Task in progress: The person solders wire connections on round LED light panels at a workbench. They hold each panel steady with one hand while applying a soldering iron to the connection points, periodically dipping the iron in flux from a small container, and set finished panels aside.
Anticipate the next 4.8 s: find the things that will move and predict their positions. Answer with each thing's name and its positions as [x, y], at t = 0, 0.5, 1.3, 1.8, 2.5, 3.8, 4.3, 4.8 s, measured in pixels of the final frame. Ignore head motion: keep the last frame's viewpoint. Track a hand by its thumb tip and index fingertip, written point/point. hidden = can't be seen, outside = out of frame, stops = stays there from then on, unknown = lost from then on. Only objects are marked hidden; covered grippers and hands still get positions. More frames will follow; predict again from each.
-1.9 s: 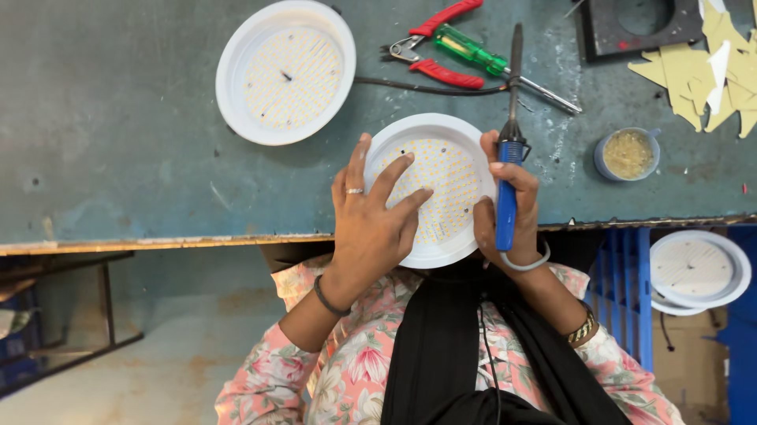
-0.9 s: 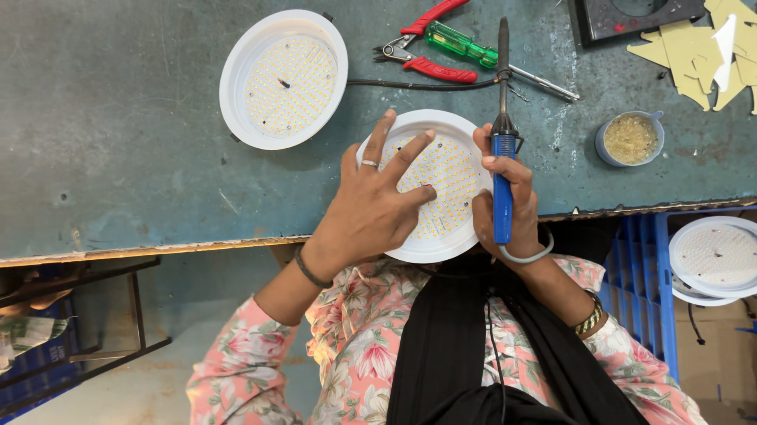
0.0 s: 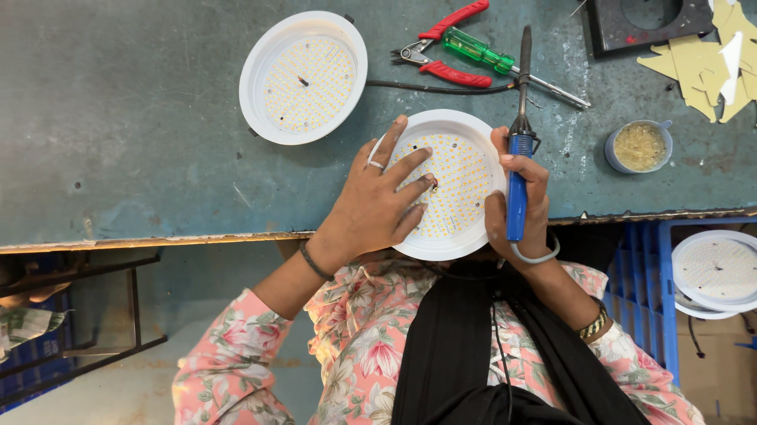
blue-handled soldering iron: [520, 136] [528, 153] [522, 170] [520, 163] [522, 155] [517, 158] [516, 165] [525, 169]
left hand: [423, 209]/[431, 180] [446, 188]/[433, 182] [428, 203]/[434, 192] [424, 214]/[435, 204] [455, 224]/[441, 193] [419, 208]/[422, 192] [432, 205]/[437, 201] [439, 202]/[436, 197]
right hand: [499, 191]/[508, 160] [494, 204]/[510, 181] [496, 217]/[505, 202] [497, 212]/[503, 192] [495, 208]/[505, 183] [489, 205]/[498, 185] [491, 208]/[499, 196] [497, 213]/[508, 199]

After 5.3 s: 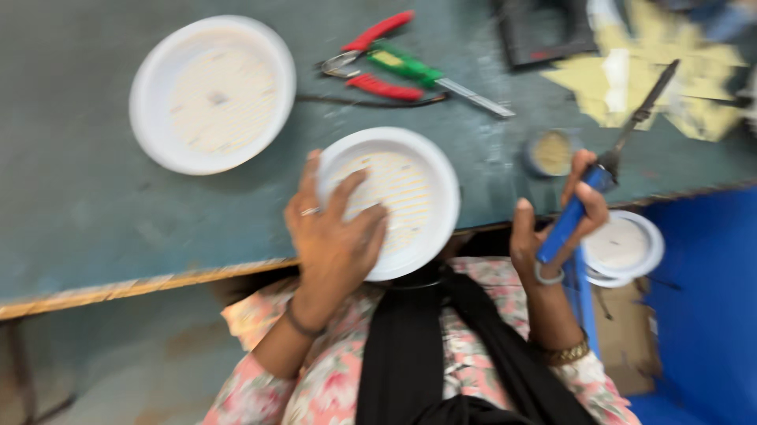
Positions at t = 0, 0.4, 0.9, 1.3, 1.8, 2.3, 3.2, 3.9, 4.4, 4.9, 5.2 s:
round white LED panel: [386, 203] [377, 209] [401, 195] stops
blue-handled soldering iron: [603, 171] [631, 144] [611, 127] [509, 138] [502, 138] [503, 136] [495, 142] [491, 140] [475, 153] [482, 146] [494, 130]
small blue flux cup: [550, 153] [550, 153] [519, 180] [450, 193] [444, 194] [443, 195] [441, 200] [442, 194] [440, 202] [440, 199] [442, 188]
left hand: [381, 222]/[382, 213] [374, 228]/[372, 209] [393, 213]/[392, 208] [405, 202]/[400, 200] stops
right hand: [526, 204]/[577, 187] [532, 184]/[602, 155] [509, 214]/[595, 172] [451, 222]/[490, 182] [452, 224]/[486, 185] [452, 224]/[488, 180] [449, 226]/[481, 186] [449, 222]/[477, 179] [445, 222]/[466, 192] [448, 225]/[473, 186] [446, 216]/[486, 167]

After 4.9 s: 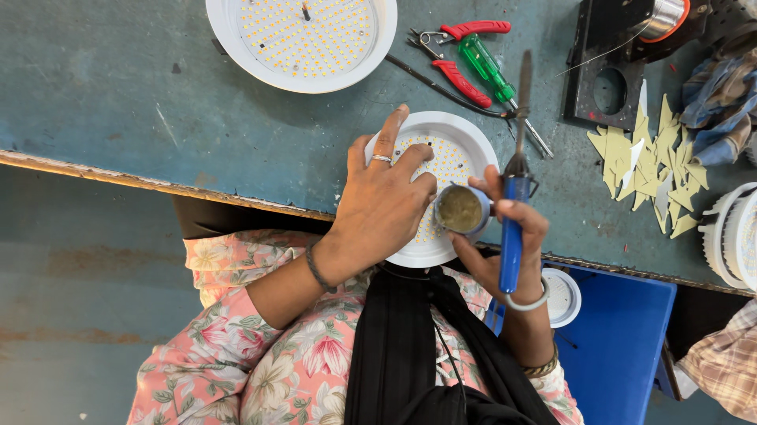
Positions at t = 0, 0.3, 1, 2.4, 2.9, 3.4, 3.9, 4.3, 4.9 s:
round white LED panel: [427, 189] [429, 189] [423, 192] [420, 194] [414, 202] [418, 202] [420, 201] [431, 194] [430, 195]
blue-handled soldering iron: [517, 177] [533, 167] [644, 195] [596, 227] [571, 207] [580, 203] [616, 226] [615, 233] [531, 252]
small blue flux cup: [461, 209] [467, 200] [561, 200] stops
left hand: [421, 195]/[420, 191] [423, 197]/[420, 195] [415, 205]/[403, 203] [403, 202]/[391, 201] [406, 207]/[398, 208] [409, 207]/[402, 202] [413, 205]/[406, 199] [419, 204]/[409, 198] [422, 208]/[410, 202]
right hand: [451, 234]/[502, 209] [452, 226]/[518, 197] [534, 214]/[618, 222] [578, 253]/[607, 240] [588, 209]/[587, 206] [602, 204]/[600, 200] [641, 225]/[627, 223] [646, 236]/[626, 233] [540, 256]/[547, 245]

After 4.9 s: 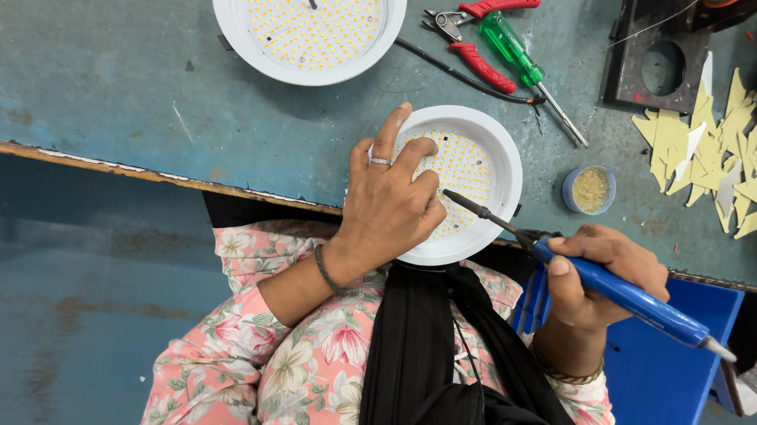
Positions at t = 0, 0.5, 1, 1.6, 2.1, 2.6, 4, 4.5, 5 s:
blue-handled soldering iron: [551, 249] [545, 248] [541, 247] [536, 244] [597, 247] [570, 241] [532, 226] [545, 209] [535, 209]
left hand: [435, 199]/[422, 192] [435, 200]/[423, 191] [434, 199]/[422, 192] [432, 198]/[422, 191] [435, 200]/[422, 191] [425, 194]/[422, 180] [417, 191]/[426, 155] stops
right hand: [561, 254]/[572, 241] [553, 251]/[566, 239] [547, 244]/[555, 234] [540, 237]/[549, 228] [612, 246]/[679, 245] [580, 244]/[609, 236] [529, 221]/[536, 212] [552, 203]/[555, 197] [541, 203]/[544, 204]

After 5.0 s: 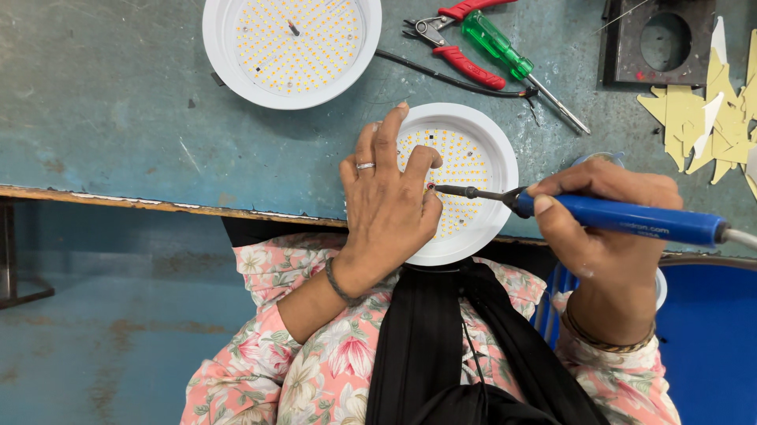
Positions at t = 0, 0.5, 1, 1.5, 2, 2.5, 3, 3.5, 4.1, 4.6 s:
round white LED panel: [440, 183] [438, 183] [443, 180] [269, 175] hidden hidden hidden hidden hidden hidden
round white LED panel: [292, 28] [292, 28] [292, 28] [292, 28] [292, 28] [307, 42] [416, 181] [411, 187] [400, 179] [406, 170]
blue-handled soldering iron: [538, 204] [600, 223] [630, 234] [686, 198] [656, 171] [601, 183] [501, 159] [540, 183] outside outside
left hand: [427, 193]/[432, 160] [424, 193]/[431, 160] [421, 177]/[413, 133] [200, 151]/[205, 132] outside [246, 10]/outside [377, 168]/[382, 149] [398, 189]/[396, 180] [385, 172]/[385, 154] [395, 158]/[393, 148]
right hand: [543, 198]/[547, 198] [610, 224]/[616, 216] [664, 236]/[660, 228] [708, 196]/[697, 192] [687, 172]/[680, 165] [600, 209]/[614, 194] [457, 206]/[490, 181] [509, 214]/[540, 191] outside outside

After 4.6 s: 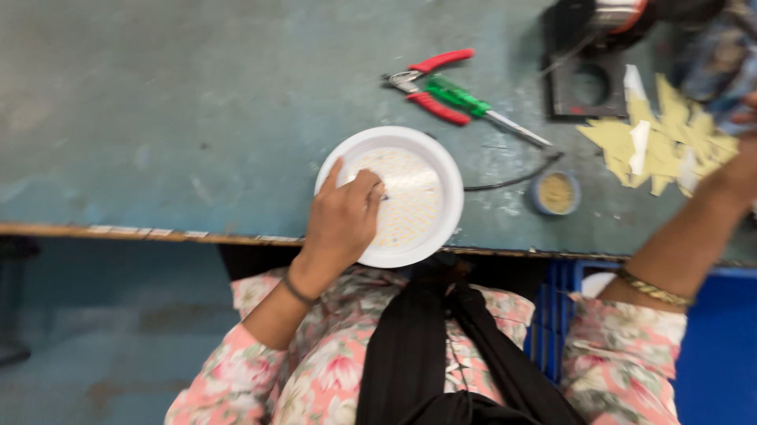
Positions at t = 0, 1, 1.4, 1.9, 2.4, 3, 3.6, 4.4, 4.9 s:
round white LED panel: [389, 197] [392, 193] [380, 195] [392, 191] [390, 179] [382, 169] [377, 166] [367, 162] [368, 167]
blue-handled soldering iron: [727, 83] hidden hidden hidden hidden hidden hidden hidden [696, 37]
left hand: [380, 190]/[378, 182] [381, 195]/[375, 191] [364, 205]/[358, 204] [376, 205]/[371, 203] [375, 193]/[374, 188] [377, 175]/[372, 171] [364, 180]/[362, 176] [361, 171]/[359, 170] [364, 173]/[361, 172]
right hand: [740, 88]/[730, 85] [589, 150]/[569, 156] [430, 190]/[413, 182] [403, 162]/[381, 156] [424, 166]/[402, 157] [427, 189]/[450, 128] [411, 152]/[386, 145] [382, 129]/[349, 115] [427, 131]/[406, 130]

